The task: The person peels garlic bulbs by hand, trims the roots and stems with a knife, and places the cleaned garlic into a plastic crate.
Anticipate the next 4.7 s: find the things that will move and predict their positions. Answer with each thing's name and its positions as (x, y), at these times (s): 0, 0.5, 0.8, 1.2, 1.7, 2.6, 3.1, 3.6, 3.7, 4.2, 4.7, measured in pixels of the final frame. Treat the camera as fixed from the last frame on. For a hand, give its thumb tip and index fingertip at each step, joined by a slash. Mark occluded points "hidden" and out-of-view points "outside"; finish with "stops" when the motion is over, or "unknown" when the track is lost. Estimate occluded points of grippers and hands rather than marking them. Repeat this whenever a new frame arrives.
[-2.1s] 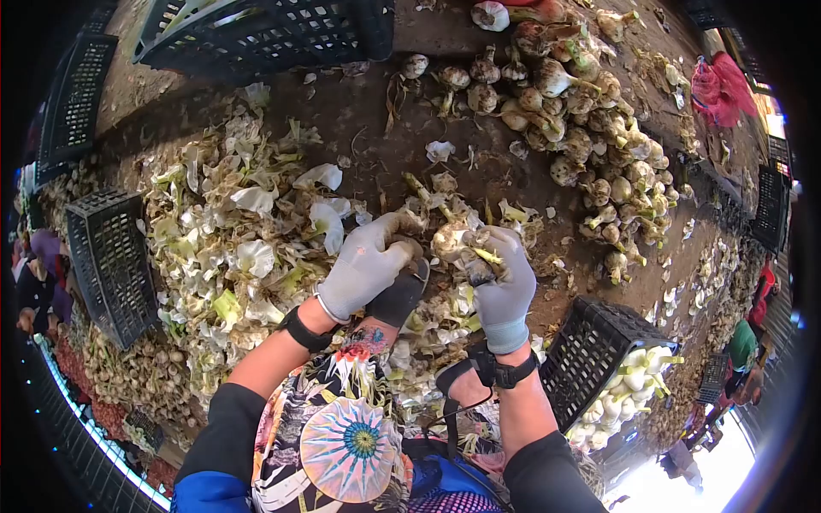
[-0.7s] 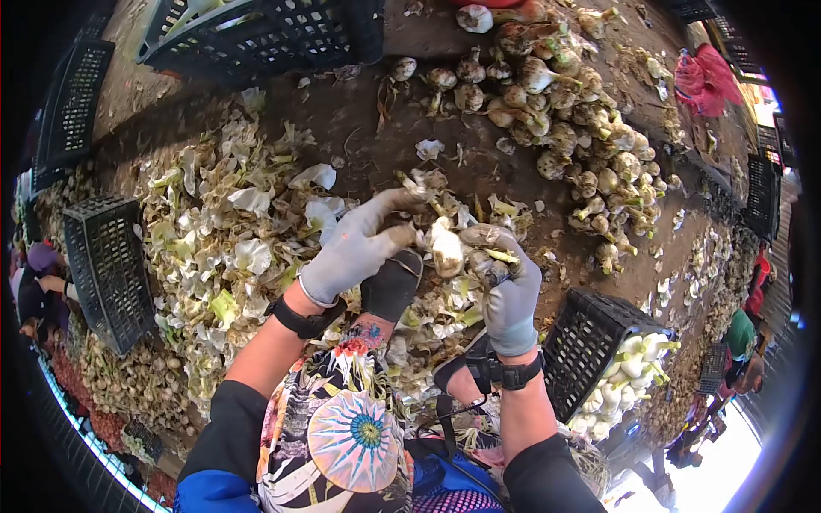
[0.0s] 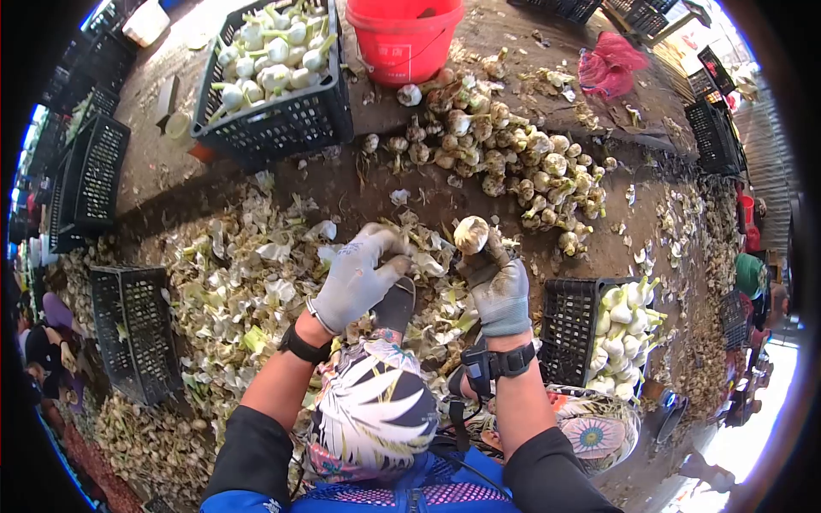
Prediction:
garlic bulb with thin stem: (471, 235) (472, 296) (504, 331) (487, 341) (482, 344) (440, 339) (431, 342) (422, 334) (419, 330) (402, 322) (418, 330)
small knife: (479, 274) (515, 311) (545, 343) (517, 344) (513, 341) (473, 344) (465, 342) (451, 345) stops
left hand: (405, 252)/(402, 246) (460, 297)/(459, 248) (510, 373)/(511, 298) (501, 373)/(492, 317) (485, 371)/(480, 312) (430, 361)/(439, 314) (419, 357)/(429, 315) (428, 352)/(430, 319) (422, 348)/(424, 319) (393, 318)/(396, 302) (414, 328)/(414, 322)
right hand: (500, 244)/(486, 231) (504, 294)/(505, 275) (529, 332)/(531, 319) (511, 331)/(509, 318) (505, 332)/(500, 315) (463, 336)/(454, 327) (459, 342)/(450, 329) (449, 343)/(441, 331) (447, 341)/(442, 332) (452, 338)/(447, 325) (445, 340)/(434, 330)

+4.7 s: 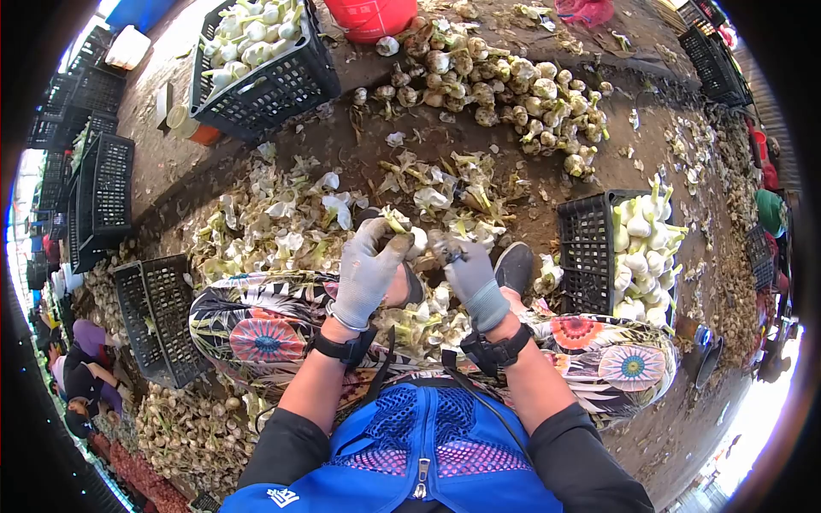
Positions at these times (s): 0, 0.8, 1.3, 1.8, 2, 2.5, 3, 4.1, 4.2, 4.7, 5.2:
garlic bulb with thin stem: (412, 240) (409, 236) (412, 236) (411, 240) (408, 240) (412, 241) (432, 248) (443, 255) (444, 253) (431, 254) (436, 253)
small knife: (449, 254) (442, 258) (442, 251) (440, 259) (447, 262) (461, 241) (454, 238) hidden hidden (450, 234) (441, 241)
left hand: (406, 236)/(408, 234) (400, 231)/(400, 228) (398, 233)/(400, 225) (399, 232)/(397, 232) (392, 228)/(393, 230) (396, 227)/(394, 231) (419, 245)/(413, 249) (425, 250)/(427, 259) (424, 248)/(428, 253) (420, 253)/(420, 261) (411, 247)/(422, 246)
right hand: (446, 253)/(433, 245) (441, 254)/(431, 242) (440, 248)/(431, 245) (434, 256)/(430, 248) (442, 255)/(434, 246) (458, 236)/(457, 223) (452, 237)/(453, 216) (450, 240)/(446, 228) (450, 243)/(447, 231) (451, 234)/(456, 201) (445, 240)/(439, 230)

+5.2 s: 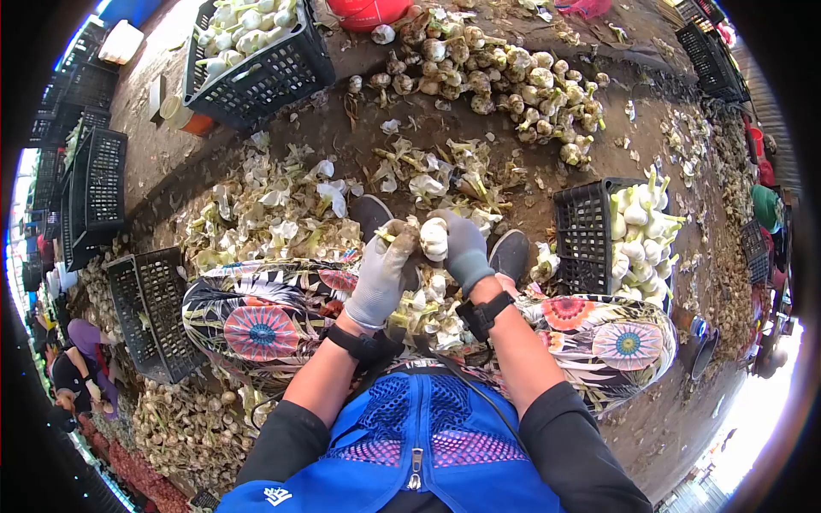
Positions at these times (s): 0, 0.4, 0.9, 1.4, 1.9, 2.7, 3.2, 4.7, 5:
garlic bulb with thin stem: (434, 237) (420, 257) (421, 253) (411, 239) (277, 90) hidden hidden hidden hidden
small brownish garlic bulb: hidden hidden hidden hidden hidden hidden hidden (455, 156) (453, 192)
small knife: (438, 226) (429, 232) (434, 210) (448, 228) (450, 226) (513, 233) (436, 219) (479, 181) (488, 204)
left hand: (409, 231)/(420, 230) (407, 231)/(432, 228) (413, 236)/(417, 241) (385, 214)/(420, 230) (236, 94)/(278, 81) (409, 239)/(404, 233) (427, 206)/(431, 205) (460, 190)/(448, 144) (469, 207)/(449, 161)
right hand: (442, 226)/(435, 216) (427, 221)/(424, 190) (435, 206)/(435, 181) (445, 225)/(443, 191) (446, 222)/(437, 213) (521, 216)/(501, 205) (456, 184)/(419, 187) (473, 177)/(467, 164) (478, 195)/(472, 181)

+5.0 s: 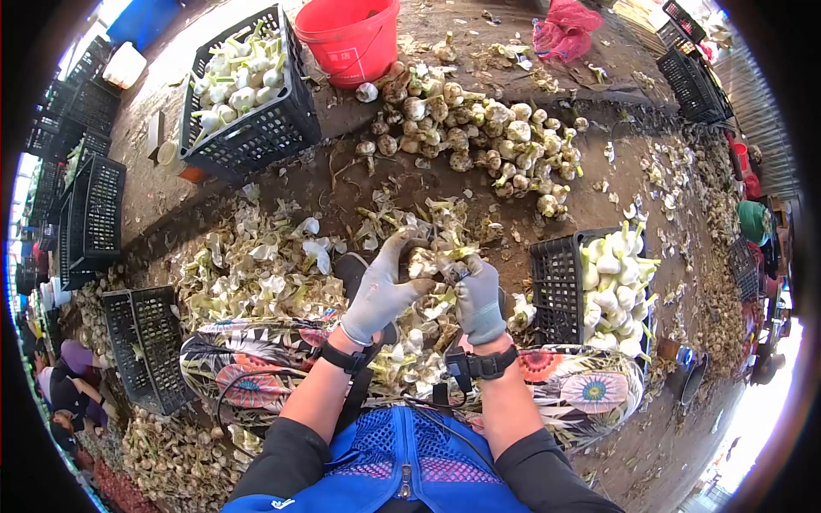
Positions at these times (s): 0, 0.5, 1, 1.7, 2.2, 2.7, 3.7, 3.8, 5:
small brownish garlic bulb: (422, 263) (416, 281) (412, 300) (395, 296) (203, 353) (75, 380) hidden hidden hidden
small knife: (455, 272) (462, 291) (460, 303) hidden hidden hidden hidden hidden (444, 276)
left hand: (434, 280)/(418, 234) (425, 315)/(418, 260) (410, 308)/(410, 269) (401, 307)/(395, 284) (426, 298)/(443, 295) (95, 374)/(101, 356) (402, 250)/(405, 254) (407, 246)/(408, 252) (401, 274)/(395, 245)
right hand: (446, 264)/(441, 250) (450, 290)/(443, 269) (449, 307)/(435, 283) (446, 288)/(448, 279) (549, 319)/(541, 306) (392, 298)/(382, 283) (565, 188)/(572, 196) (567, 196)/(579, 206) (442, 277)/(432, 257)

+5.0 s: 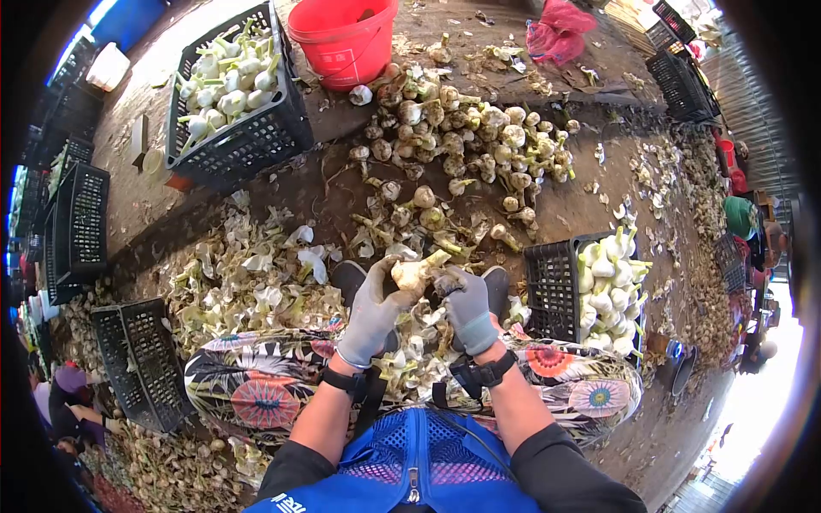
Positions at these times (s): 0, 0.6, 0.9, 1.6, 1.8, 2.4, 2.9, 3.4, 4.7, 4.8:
large garlic bulb with thick stem: (409, 274) (404, 324) (415, 336) (482, 299) (455, 309) hidden hidden hidden hidden hidden
garlic bulb with long green stem: (500, 233) (500, 233) (500, 233) (500, 233) (500, 233) (500, 233) (500, 233) (445, 269) (408, 320) (403, 327)
small knife: (449, 287) (447, 319) (467, 316) (512, 300) (492, 307) hidden hidden (468, 272) (442, 327) (441, 336)
left hand: (411, 290)/(401, 258) (387, 294)/(426, 315) (393, 311)/(427, 317) (344, 339)/(358, 336) (410, 326)/(396, 315) (411, 314)/(404, 316) (411, 291)/(406, 297) (413, 274)/(422, 275) (387, 298)/(421, 305) (385, 301)/(416, 315)
right hand: (448, 288)/(436, 269) (438, 316)/(424, 299) (454, 313)/(443, 286) (508, 290)/(497, 284) (486, 297)/(477, 291) (644, 307)/(649, 311) (516, 243)/(513, 232) (469, 274)/(456, 253) (427, 322)/(420, 302) (423, 334)/(415, 314)

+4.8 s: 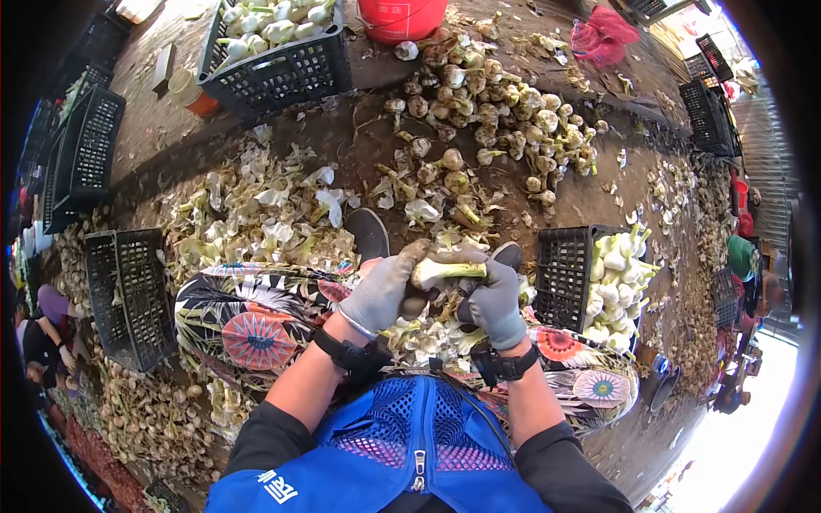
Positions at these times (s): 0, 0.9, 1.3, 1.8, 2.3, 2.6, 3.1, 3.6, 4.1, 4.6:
garlic bulb with long green stem: (428, 273) (474, 281) (480, 269) (436, 246) (426, 245) (416, 244) hidden hidden hidden hidden
garlic bulb with short thick stem: (457, 182) (457, 182) (457, 182) (457, 182) (457, 182) (457, 182) (457, 179) (432, 216) (427, 230) (421, 239)
small knife: (468, 286) hidden hidden (488, 264) (452, 267) (432, 279) (444, 269) (457, 258) (471, 247) (480, 263)
left hand: (417, 241)/(444, 263) (441, 280)/(436, 289) (402, 291)/(400, 277) (438, 243)/(439, 231) (430, 241)/(429, 232) (407, 227)/(417, 225) (338, 71)/(363, 73) (449, 230)/(431, 188) (452, 250)/(437, 205) (443, 259)/(428, 216)
right hand: (450, 282)/(445, 259) (485, 277)/(471, 262) (504, 251)/(494, 249) (477, 246)/(461, 248) (446, 262)/(437, 256) (433, 274)/(430, 266) (458, 192)/(459, 174) (465, 196)/(454, 191) (470, 247)/(456, 237) (472, 258)/(460, 240)

